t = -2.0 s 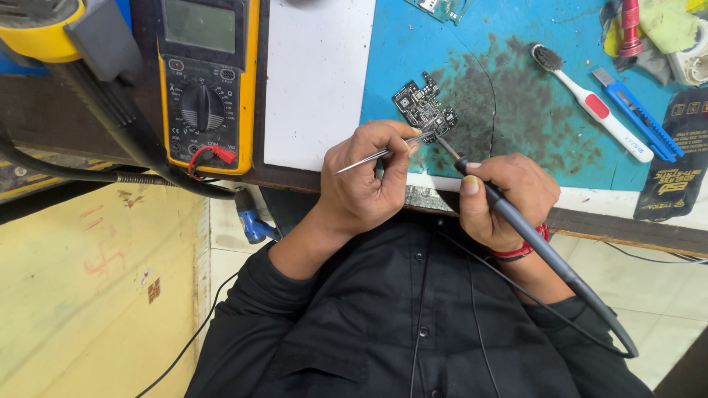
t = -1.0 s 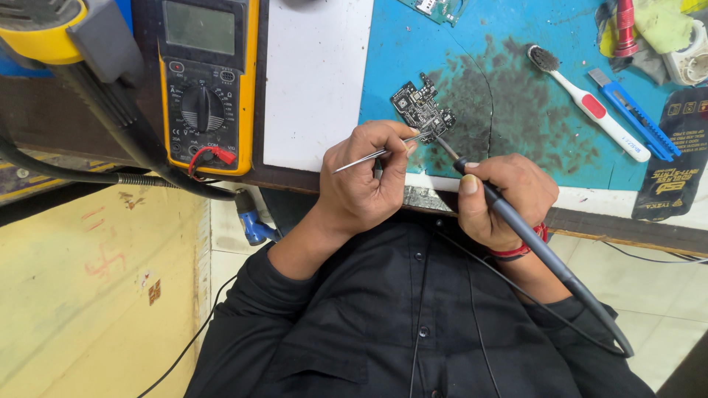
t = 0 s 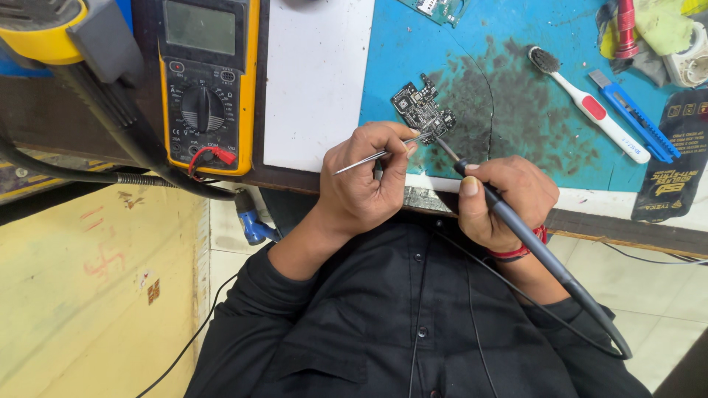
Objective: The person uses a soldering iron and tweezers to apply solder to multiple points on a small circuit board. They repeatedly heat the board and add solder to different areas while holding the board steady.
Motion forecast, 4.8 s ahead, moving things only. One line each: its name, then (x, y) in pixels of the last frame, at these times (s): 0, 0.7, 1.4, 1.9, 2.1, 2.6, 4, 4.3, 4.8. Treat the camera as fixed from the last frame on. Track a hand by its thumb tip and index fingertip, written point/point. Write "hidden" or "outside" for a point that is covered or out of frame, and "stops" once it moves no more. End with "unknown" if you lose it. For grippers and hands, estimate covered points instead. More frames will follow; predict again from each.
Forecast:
grey-handled soldering iron: (509, 218) (506, 218) (519, 195) (512, 193) (510, 193) (508, 192) (510, 199) stops
metal tweezers: (381, 154) (381, 154) (325, 126) (260, 12) (268, 3) (258, 0) (373, 142) stops
left hand: (412, 145)/(396, 146) (411, 145)/(395, 146) (364, 104)/(358, 85) outside outside outside (405, 134)/(393, 133) stops
right hand: (467, 172)/(477, 170) (465, 171)/(476, 170) (483, 156)/(494, 143) (469, 148)/(483, 138) (468, 149)/(480, 139) (467, 150)/(480, 139) (466, 158)/(474, 160) (463, 158)/(473, 160) (469, 157)/(478, 159)

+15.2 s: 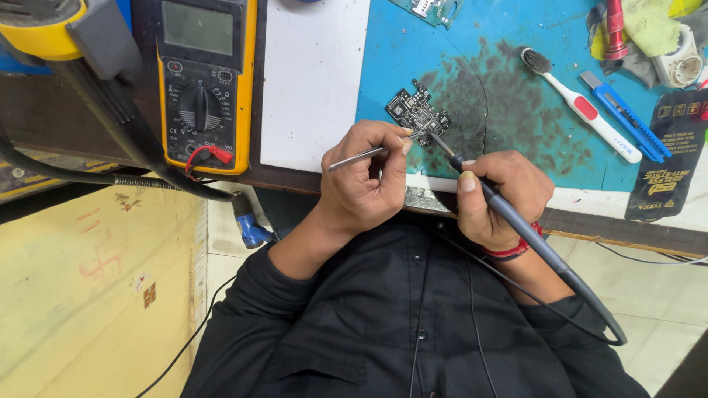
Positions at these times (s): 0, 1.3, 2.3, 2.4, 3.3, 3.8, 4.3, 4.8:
grey-handled soldering iron: (503, 209) (504, 211) (511, 209) (496, 208) (450, 164) (463, 166) (507, 203) (505, 212)
metal tweezers: (376, 150) (378, 152) (375, 152) (369, 148) (329, 141) (338, 147) (365, 153) (374, 156)
small black circuit board: (417, 113) (417, 113) (417, 113) (417, 113) (424, 114) (437, 128) (447, 132) (447, 132)
left hand: (405, 141)/(394, 144) (406, 144)/(395, 145) (404, 142)/(390, 142) (400, 141)/(383, 138) (360, 132)/(335, 125) (376, 142)/(351, 131) (396, 143)/(383, 143) (404, 146)/(391, 147)
right hand: (466, 168)/(473, 168) (465, 171)/(474, 171) (475, 166)/(487, 149) (470, 157)/(477, 137) (430, 153)/(440, 109) (424, 157)/(456, 110) (469, 164)/(494, 143) (460, 171)/(467, 167)

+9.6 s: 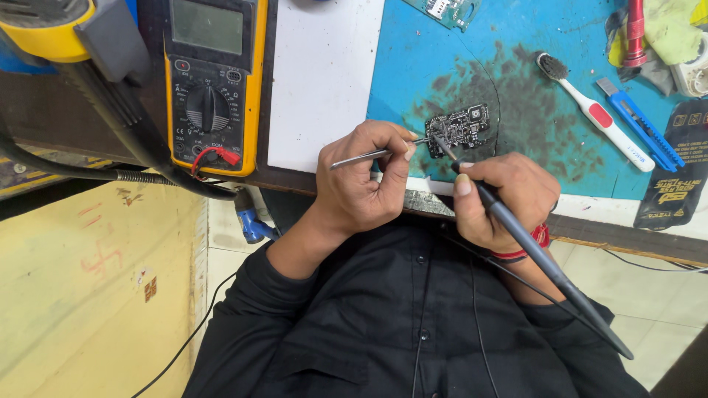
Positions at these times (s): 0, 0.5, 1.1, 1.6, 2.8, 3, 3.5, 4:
grey-handled soldering iron: (504, 216) (506, 215) (504, 215) (493, 193) (494, 187) (530, 194) (509, 221) (509, 220)
right hand: (464, 170)/(474, 168) (465, 169)/(475, 167) (464, 168)/(474, 167) (450, 153)/(482, 120) (472, 140)/(483, 113) (492, 157)/(503, 136) (471, 179)/(481, 177) (469, 176)/(479, 175)

